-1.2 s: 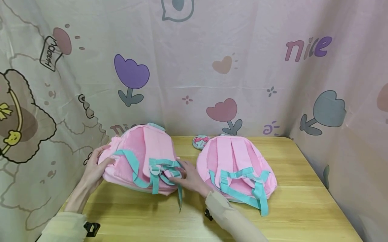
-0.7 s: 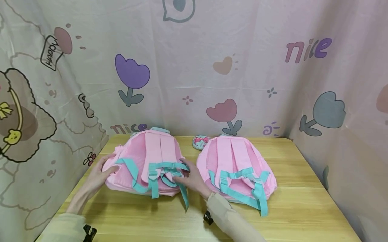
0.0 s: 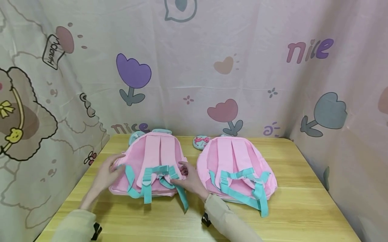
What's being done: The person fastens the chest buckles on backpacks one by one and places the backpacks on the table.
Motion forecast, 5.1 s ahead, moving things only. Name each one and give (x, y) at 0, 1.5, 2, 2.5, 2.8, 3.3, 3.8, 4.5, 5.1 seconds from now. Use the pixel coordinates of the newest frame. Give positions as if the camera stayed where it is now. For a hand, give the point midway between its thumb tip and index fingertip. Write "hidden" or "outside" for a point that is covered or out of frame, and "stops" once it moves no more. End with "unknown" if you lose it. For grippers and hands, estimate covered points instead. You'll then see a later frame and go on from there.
left hand: (119, 163) (148, 174) (148, 170) (148, 176) (146, 176) (144, 176) (146, 177) stops
right hand: (170, 173) (168, 179) (168, 179) (161, 177) (157, 178) (161, 180) stops

